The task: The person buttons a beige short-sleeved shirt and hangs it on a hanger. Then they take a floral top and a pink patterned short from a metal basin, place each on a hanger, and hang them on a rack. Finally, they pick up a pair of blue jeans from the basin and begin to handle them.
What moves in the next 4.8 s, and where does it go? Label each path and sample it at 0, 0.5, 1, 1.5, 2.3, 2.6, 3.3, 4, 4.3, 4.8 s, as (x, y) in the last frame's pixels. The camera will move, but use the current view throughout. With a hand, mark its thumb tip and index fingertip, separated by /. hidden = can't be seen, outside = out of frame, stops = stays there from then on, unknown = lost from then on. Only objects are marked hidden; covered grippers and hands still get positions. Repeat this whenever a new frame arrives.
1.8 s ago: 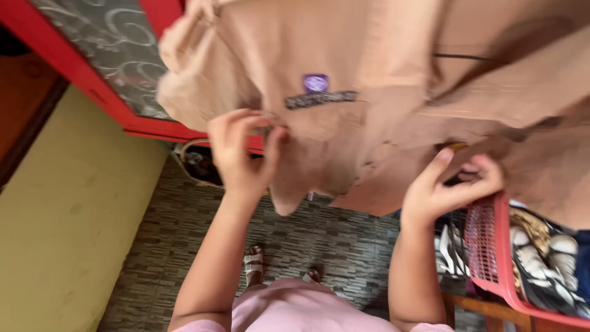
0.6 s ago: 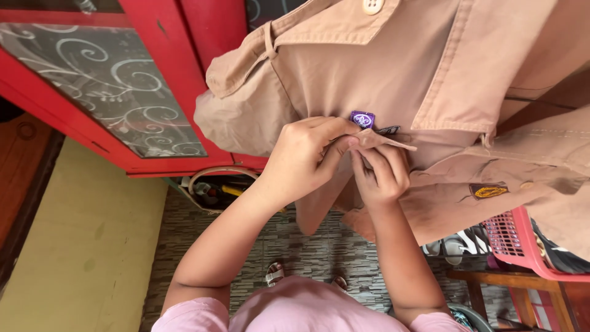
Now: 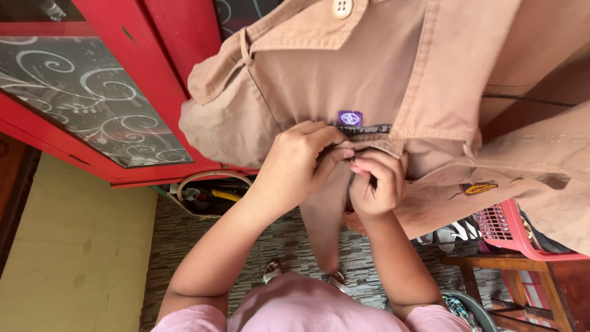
beige short-sleeved uniform shirt: (406, 115) (410, 121) (404, 122) (403, 119) (401, 120) (397, 121) (396, 124) (404, 124) (401, 122) (404, 116)
left hand: (345, 152)/(343, 147) (351, 156)/(354, 158) (350, 169)/(361, 170) (350, 173)/(358, 178) (347, 175)/(357, 179) (337, 166)/(347, 168) (343, 170)/(350, 173) (355, 164)/(360, 158) (352, 145)/(351, 149) (247, 139)/(243, 132)
right hand: (353, 159)/(353, 157) (357, 152)/(363, 158) (352, 155)/(366, 148) (362, 151)/(367, 165) (362, 157)/(360, 165) (355, 167)/(354, 161) (356, 161)/(355, 157) (355, 160)/(367, 155) (354, 157)/(353, 156) (368, 178)/(360, 166)

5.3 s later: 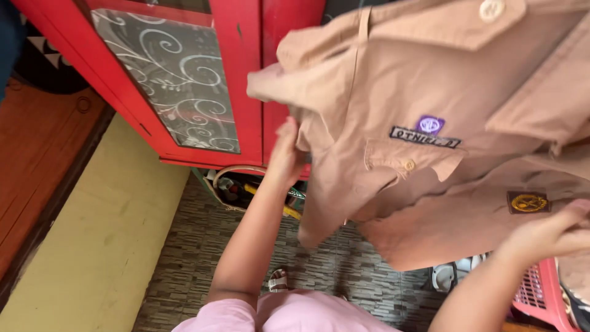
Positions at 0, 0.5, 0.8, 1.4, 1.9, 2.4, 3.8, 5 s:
beige short-sleeved uniform shirt: (438, 138) (395, 128) (384, 132) (396, 140) (364, 141) (390, 128) (424, 121) (413, 82)
left hand: (288, 119)/(310, 118) (269, 150)/(271, 144) (217, 150)/(241, 167) (235, 137)/(236, 136) (182, 142)/(171, 130) outside (535, 109)/(531, 47) outside/(571, 44)
right hand: (587, 207)/(584, 209) (541, 168)/(518, 149) (547, 180)/(530, 156) (569, 208)/(551, 191) (553, 202)/(540, 190) outside/(587, 197) outside outside

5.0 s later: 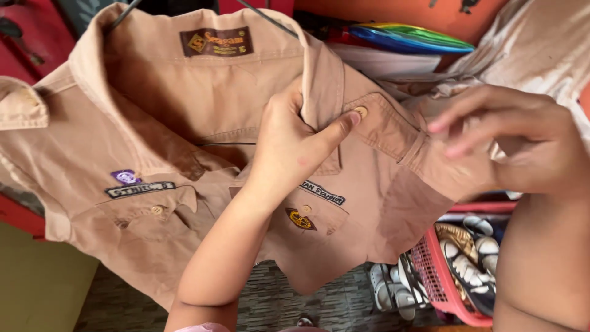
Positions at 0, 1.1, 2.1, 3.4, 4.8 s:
beige short-sleeved uniform shirt: (230, 166) (237, 162) (244, 161) (253, 195) (242, 168)
left hand: (351, 121)/(332, 122) (362, 115)/(285, 44) (370, 120)/(270, 40) (290, 77)/(304, 24) (276, 94)/(286, 17)
right hand: (465, 172)/(453, 152) (371, 122)/(391, 114) (381, 92)/(386, 97) (363, 114)/(381, 104) (394, 144)/(416, 145)

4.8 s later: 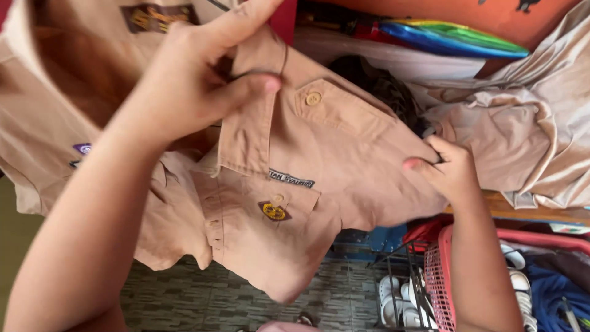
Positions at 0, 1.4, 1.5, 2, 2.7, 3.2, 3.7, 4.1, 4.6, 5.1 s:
beige short-sleeved uniform shirt: (230, 161) (228, 184) (230, 182) (259, 160) (217, 176) (188, 223) (116, 270) outside (5, 308) (51, 297)
left hand: (268, 87)/outside (306, 203)/(300, 180) (311, 202)/(307, 182) (156, 244)/(114, 246) (72, 261)/(119, 243) outside outside outside outside outside
right hand: (408, 160)/(432, 165) (333, 238)/(330, 230) (344, 210)/(340, 221) (391, 164)/(381, 159) (301, 274)/(323, 263) (271, 228)/(289, 225) (222, 295)/(207, 313) (82, 132)/(68, 127) (139, 133)/(133, 143) (152, 150)/(149, 158)

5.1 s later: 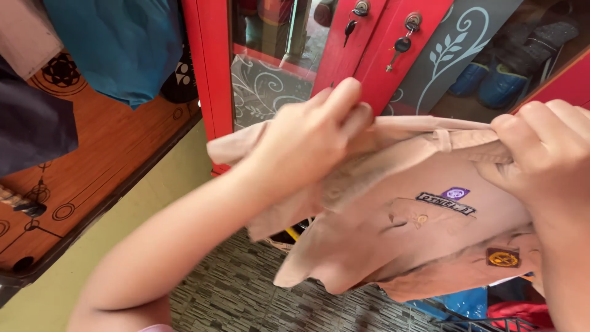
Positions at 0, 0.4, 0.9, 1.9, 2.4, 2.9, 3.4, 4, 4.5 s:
beige short-sleeved uniform shirt: (415, 203) (418, 209) (440, 212) (439, 209) (438, 209) (451, 222) (453, 210) (451, 206) (461, 215)
left hand: (353, 134)/(356, 112) (316, 124)/(322, 119) (402, 159)/(398, 144) (404, 98)/(385, 125) (412, 112)/(390, 80) (409, 131)/(395, 100) (395, 154)/(430, 34) (405, 95)/(414, 44) (412, 118)/(407, 120)
right hand: (478, 129)/(503, 130) (473, 125)/(508, 140) (451, 152)/(502, 121) (429, 126)/(430, 128) (433, 136)/(426, 150) (423, 154)/(425, 158) (430, 94)/(470, 122) (391, 135)/(439, 98) (405, 130)/(396, 125)

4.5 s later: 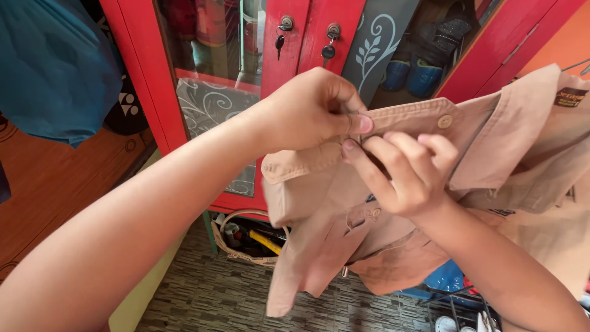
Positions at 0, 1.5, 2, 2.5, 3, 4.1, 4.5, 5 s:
beige short-sleeved uniform shirt: (415, 207) (454, 200) (458, 195) (462, 194) (468, 196) (458, 189) (463, 186) (458, 186)
left hand: (362, 129)/(358, 131) (414, 136)/(415, 85) (398, 131)/(410, 115) (400, 129)/(406, 117) (404, 126)/(410, 113) (402, 134)/(413, 122) (399, 138)/(421, 119) (397, 144)/(423, 119)
right hand: (358, 140)/(350, 137) (428, 121)/(433, 114) (419, 131)/(426, 123) (426, 124)/(421, 118) (423, 118)/(422, 115) (407, 119)/(413, 103) (420, 111)/(423, 111) (424, 109)/(427, 122)

